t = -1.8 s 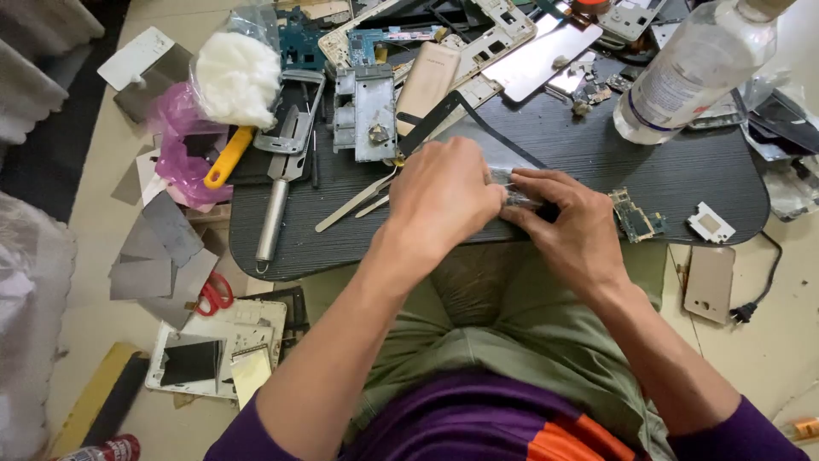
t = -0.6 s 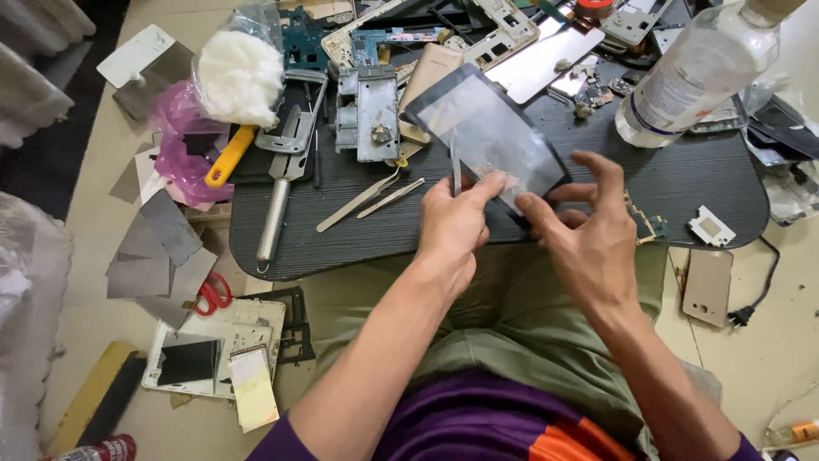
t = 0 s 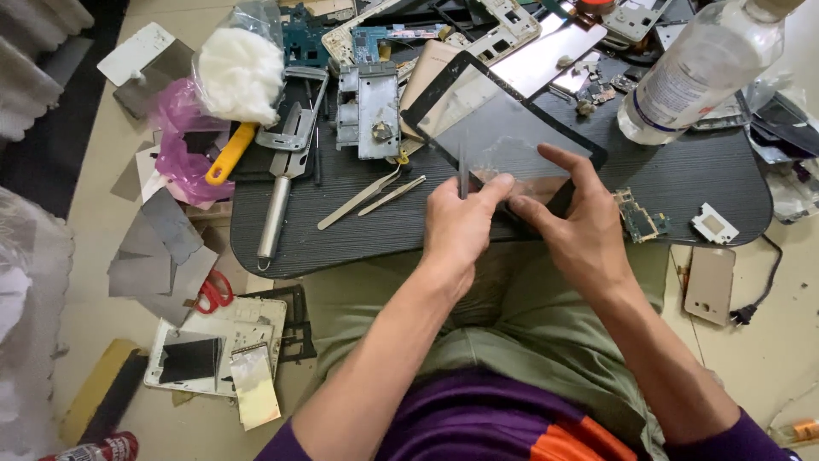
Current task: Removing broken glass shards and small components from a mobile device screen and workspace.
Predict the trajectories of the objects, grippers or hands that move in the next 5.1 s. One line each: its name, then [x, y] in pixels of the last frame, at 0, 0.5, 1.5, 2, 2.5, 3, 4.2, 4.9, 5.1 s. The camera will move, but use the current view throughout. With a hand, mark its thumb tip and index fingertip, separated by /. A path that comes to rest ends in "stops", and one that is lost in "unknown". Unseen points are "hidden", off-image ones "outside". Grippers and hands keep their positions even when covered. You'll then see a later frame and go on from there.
metal tweezers: [463, 173] [472, 182] [491, 202] [489, 199] [496, 200] [505, 188] [505, 195] [492, 201] hidden
left hand: [513, 180]/[497, 199] [499, 192]/[483, 212] [485, 203]/[484, 216] [487, 202]/[490, 213] [497, 200]/[487, 221] [501, 196]/[488, 217] [517, 199]/[498, 205] [513, 194]/[493, 205] [506, 188]/[490, 196]
right hand: [516, 207]/[541, 147] [508, 210]/[543, 142] [522, 202]/[545, 147] [511, 205]/[538, 146] [507, 203]/[528, 155] [503, 200]/[519, 165] [514, 198]/[528, 157] stops

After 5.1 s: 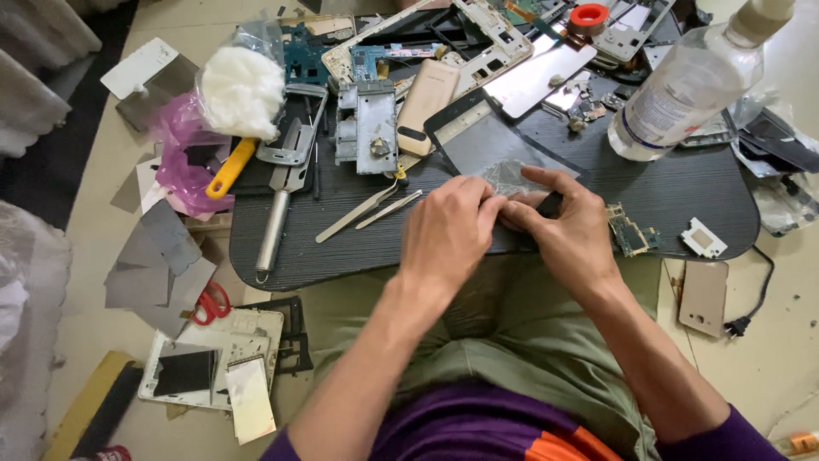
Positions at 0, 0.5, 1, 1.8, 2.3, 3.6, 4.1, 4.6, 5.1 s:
metal tweezers: hidden hidden hidden [502, 195] [500, 193] [492, 183] [368, 151] [360, 150] hidden
left hand: [499, 200]/[485, 208] [496, 198]/[482, 207] [494, 195]/[483, 220] [490, 196]/[491, 219] [491, 197]/[492, 218] [481, 190]/[484, 213] [363, 158]/[367, 167] [353, 162]/[353, 160] [349, 151]/[351, 158]

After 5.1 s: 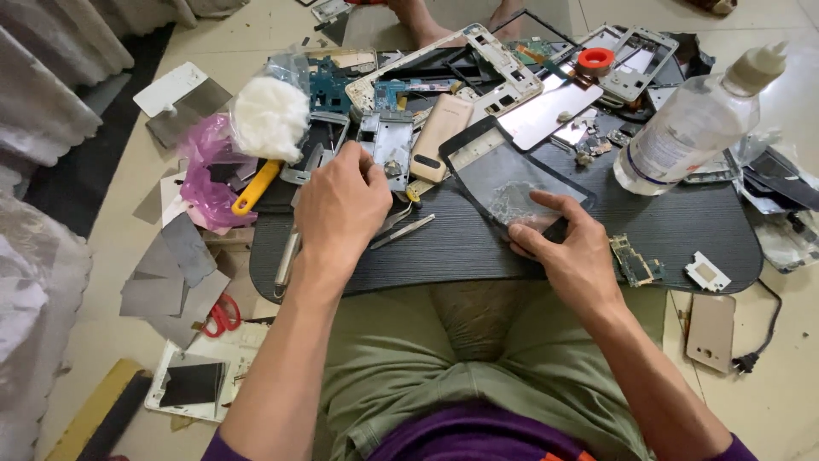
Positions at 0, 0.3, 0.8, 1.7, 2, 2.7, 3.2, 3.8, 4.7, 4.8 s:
cracked touchscreen glass with black border: [514, 183] [512, 183] [513, 182] [515, 181] [515, 180] [513, 180] [510, 181] [516, 178] [496, 161] [495, 162]
left hand: [370, 174]/[370, 180] [370, 172]/[371, 178] [368, 166]/[371, 178] [375, 169]/[374, 182] [373, 167]/[370, 179] [370, 170]/[364, 178] [360, 164]/[363, 172] [490, 208]/[480, 214] stops
right hand: [500, 233]/[523, 194] [498, 232]/[522, 195] [512, 231]/[531, 193] [521, 228]/[535, 189] [525, 228]/[537, 189] [528, 227]/[539, 191] [501, 233]/[525, 192] [518, 234]/[544, 186] [497, 237]/[537, 181] [503, 230]/[542, 174]

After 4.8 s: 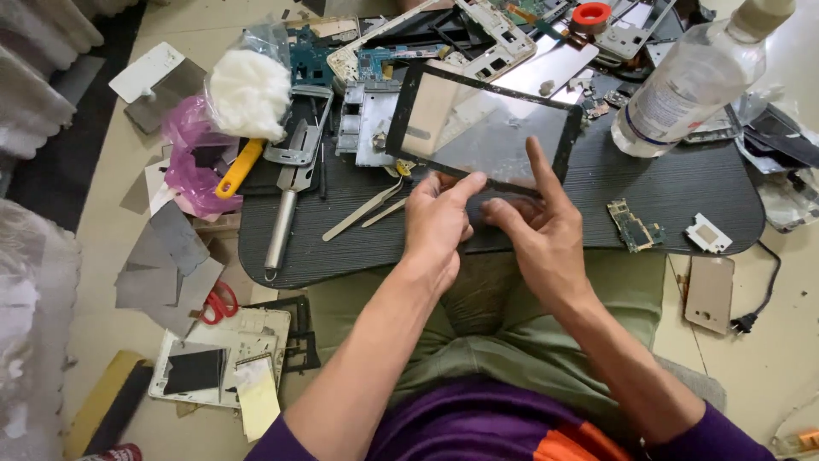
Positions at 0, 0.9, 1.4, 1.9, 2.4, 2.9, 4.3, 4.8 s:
cracked touchscreen glass with black border: [485, 131] [490, 159] stops
left hand: [480, 176]/[469, 181] [477, 208]/[476, 214] [486, 199]/[481, 204] [494, 197]/[477, 214] [479, 186]/[469, 200] [366, 155]/[368, 154] [486, 189]/[490, 180] [486, 185]/[478, 190]
right hand: [496, 201]/[535, 141] [497, 198]/[515, 150] [496, 198]/[508, 157] [502, 195]/[509, 155] [499, 194]/[510, 155] [498, 195]/[511, 152] [501, 194]/[510, 155] [494, 198]/[502, 159]

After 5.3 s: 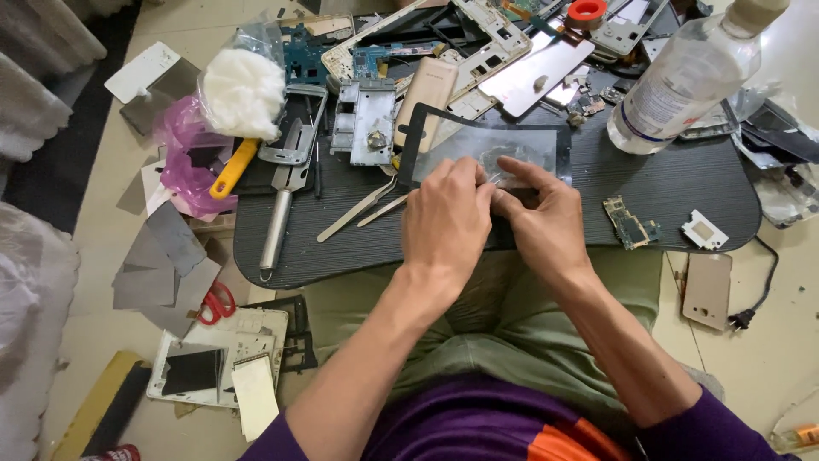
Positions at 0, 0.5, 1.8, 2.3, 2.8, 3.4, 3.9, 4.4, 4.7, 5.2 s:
cracked touchscreen glass with black border: [488, 151] [495, 147] [482, 168] [483, 167] [481, 166] [480, 167] [480, 165] [481, 163] [485, 163] [498, 171]
metal tweezers: [490, 182] [494, 181] [475, 224] [478, 221] stops
left hand: [488, 187]/[478, 189] [494, 190]/[481, 196] [483, 228]/[469, 227] [488, 224]/[473, 228] [477, 205]/[468, 212] [478, 225]/[466, 223] [480, 218]/[467, 224] stops
right hand: [492, 195]/[498, 156] [494, 196]/[502, 156] [507, 171]/[517, 147] [506, 175]/[514, 149] [506, 172]/[513, 148] [506, 174]/[515, 149] [507, 172]/[515, 149] [508, 172]/[514, 149] [511, 174]/[520, 150] [516, 159]/[517, 132]

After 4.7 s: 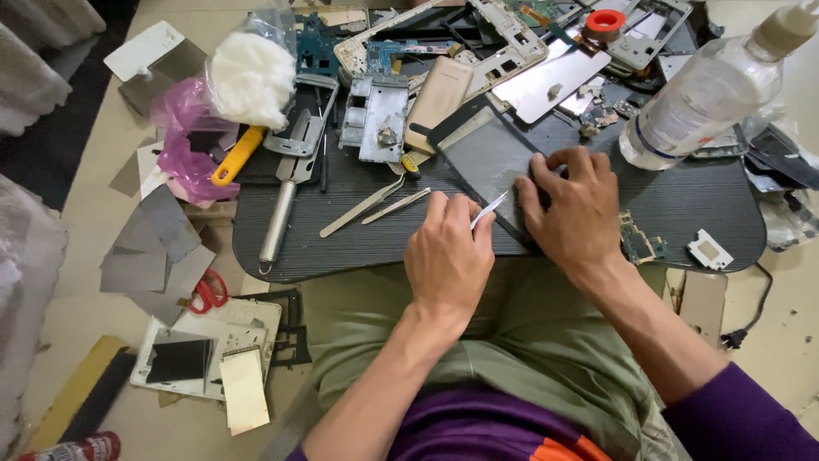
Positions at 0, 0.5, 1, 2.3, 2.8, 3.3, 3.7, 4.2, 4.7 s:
metal tweezers: [482, 215] [483, 221] [480, 216] [487, 202] [477, 208] [466, 214] [475, 203] stops
left hand: [490, 218]/[475, 219] [490, 222]/[475, 224] [487, 218]/[474, 222] [480, 205]/[463, 207] [474, 192]/[455, 208] [472, 220]/[456, 214] [475, 211]/[462, 204] [476, 215]/[460, 214] [482, 210]/[464, 210]
right hand: [520, 181]/[532, 157] [527, 166]/[530, 139] [519, 173]/[519, 149] stops

